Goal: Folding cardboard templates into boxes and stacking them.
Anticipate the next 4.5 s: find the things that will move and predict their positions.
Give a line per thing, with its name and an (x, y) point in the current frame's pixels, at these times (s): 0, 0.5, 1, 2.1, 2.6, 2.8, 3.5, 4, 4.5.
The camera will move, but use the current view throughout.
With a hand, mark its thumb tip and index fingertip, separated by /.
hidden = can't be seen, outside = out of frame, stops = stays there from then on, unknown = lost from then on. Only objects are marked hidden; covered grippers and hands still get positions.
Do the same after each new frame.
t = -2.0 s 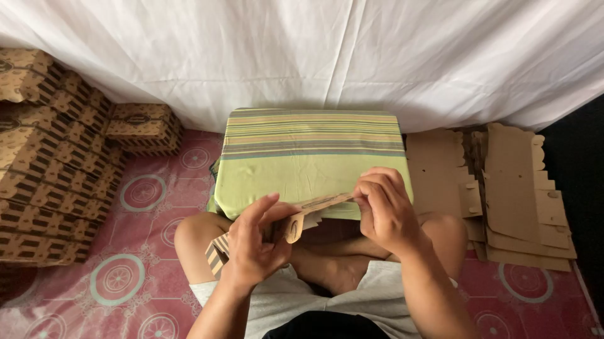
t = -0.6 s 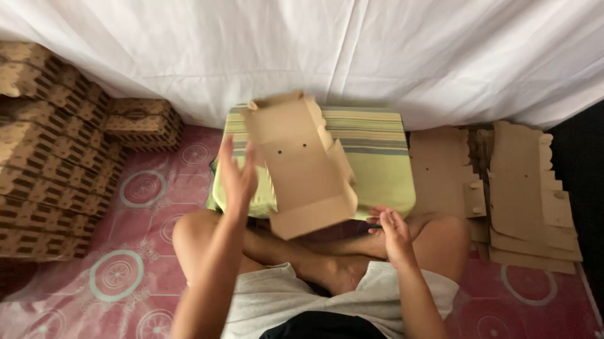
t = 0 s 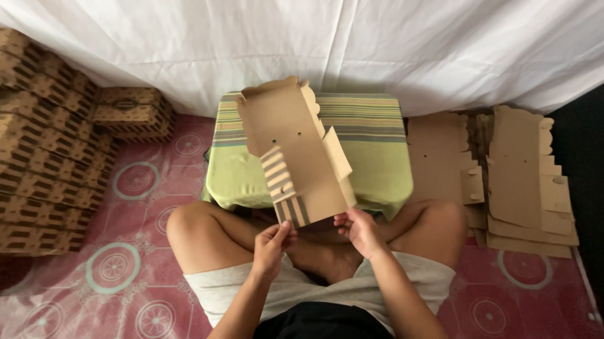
left hand: (287, 223)/(293, 231) (281, 230)/(287, 242) (286, 232)/(278, 222) (301, 203)/(294, 197) (330, 213)/(323, 202) (331, 209)/(325, 196) (332, 206)/(329, 195) stops
right hand: (350, 209)/(343, 213) (344, 222)/(344, 237) (357, 190)/(355, 196) (341, 192)/(343, 176) (335, 197)/(339, 182) (334, 198)/(340, 179) (331, 197)/(338, 179) (331, 197)/(340, 179) (340, 195)/(344, 186)

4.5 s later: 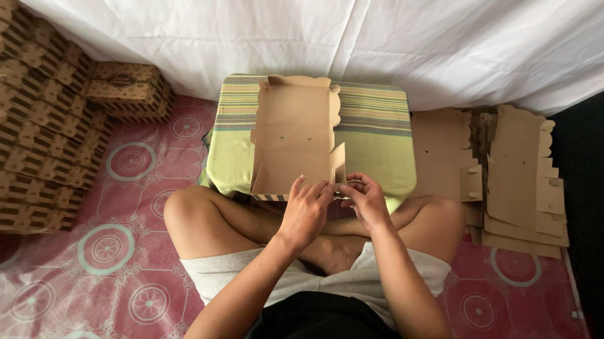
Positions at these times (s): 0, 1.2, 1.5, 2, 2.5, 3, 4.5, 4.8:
brown cardboard box template: (296, 138) (301, 140) (320, 133) (320, 133) (326, 133) stops
left hand: (330, 198)/(332, 186) (335, 206)/(332, 170) (304, 185)/(289, 172) (318, 193)/(299, 177) (319, 197)/(305, 182) (323, 191)/(305, 182) stops
right hand: (342, 187)/(346, 179) (350, 188)/(349, 171) (381, 161)/(384, 148) (330, 187)/(341, 170) (334, 194)/(330, 188) (333, 194)/(329, 187) stops

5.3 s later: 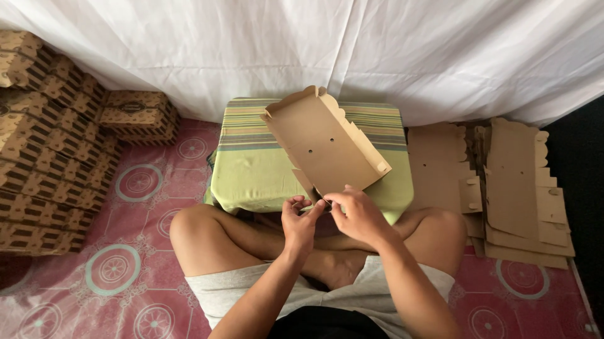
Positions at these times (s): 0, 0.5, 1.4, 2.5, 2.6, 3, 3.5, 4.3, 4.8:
brown cardboard box template: (323, 147) (323, 146) (316, 151) (316, 149) (317, 146) (316, 145) (319, 152) (299, 131) (296, 136)
left hand: (321, 201)/(301, 199) (338, 209)/(307, 189) (296, 206)/(300, 206) (275, 145)/(278, 143) (277, 142)/(284, 144) (284, 133)/(280, 140) (290, 148)/(284, 149) (330, 141)/(321, 137) (328, 146)/(328, 147)
right hand: (332, 205)/(323, 200) (333, 198)/(329, 182) (365, 188)/(378, 170) (376, 135)/(350, 146) (371, 127)/(346, 144) (342, 128)/(341, 155) (348, 145)/(363, 133) (329, 141)/(341, 122) (332, 158)/(341, 141)

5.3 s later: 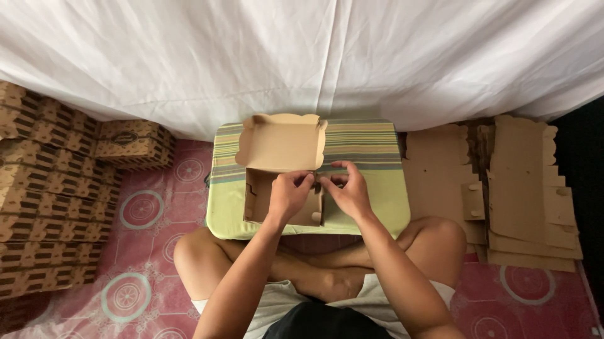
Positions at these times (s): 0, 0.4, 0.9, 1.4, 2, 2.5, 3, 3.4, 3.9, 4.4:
brown cardboard box template: (283, 170) (287, 170) (290, 171) (291, 173) (291, 174) (333, 174) (330, 177) stops
left hand: (311, 177)/(313, 175) (317, 181)/(315, 177) (320, 180)/(320, 178) (324, 183)/(321, 180) (320, 187)/(320, 187) (307, 195)/(300, 193) (309, 207)/(292, 197) (302, 209)/(289, 200) (303, 201)/(288, 200) (304, 200)/(288, 199)
right hand: (324, 181)/(332, 165) (324, 182)/(333, 168) (325, 184)/(333, 169) (323, 189)/(333, 174) (324, 191)/(332, 178) (370, 167)/(369, 157) (355, 175)/(369, 153) (309, 195)/(306, 192) (309, 198)/(304, 195) (310, 200)/(307, 197)

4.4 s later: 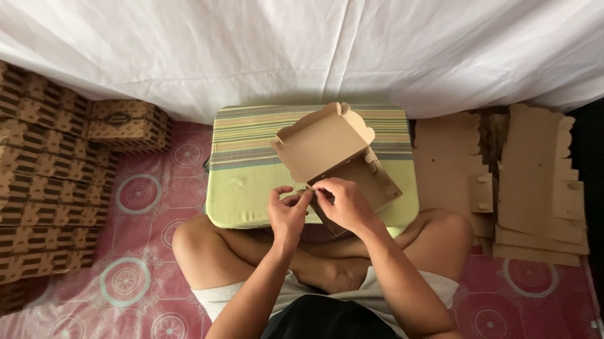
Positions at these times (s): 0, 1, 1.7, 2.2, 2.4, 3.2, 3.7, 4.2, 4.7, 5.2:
left hand: (310, 192)/(292, 190) (309, 192)/(291, 188) (310, 194)/(292, 190) (312, 196)/(295, 192) (312, 195)/(295, 193) (312, 196)/(298, 193) (313, 196)/(298, 194) (314, 198)/(299, 194) (314, 201)/(301, 193) (314, 201)/(302, 197)

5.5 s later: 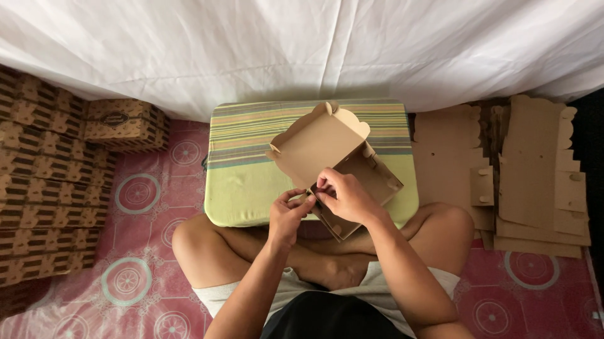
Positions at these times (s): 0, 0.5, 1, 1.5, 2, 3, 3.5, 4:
brown cardboard box template: (336, 167) (335, 166) (336, 168) (338, 166) (339, 167) (338, 167) (310, 165) (312, 169)
left hand: (315, 198)/(305, 192) (314, 196)/(304, 189) (311, 197)/(298, 189) (313, 198)/(301, 190) (314, 199)/(307, 193) (310, 194)/(313, 193) (272, 183)/(271, 184) (274, 177)/(275, 170)
right hand: (319, 197)/(319, 186) (319, 198)/(320, 187) (319, 197)/(322, 187) (320, 198)/(324, 187) (319, 203)/(322, 191) (323, 196)/(325, 177) (352, 178)/(368, 167) (361, 167)/(355, 157)

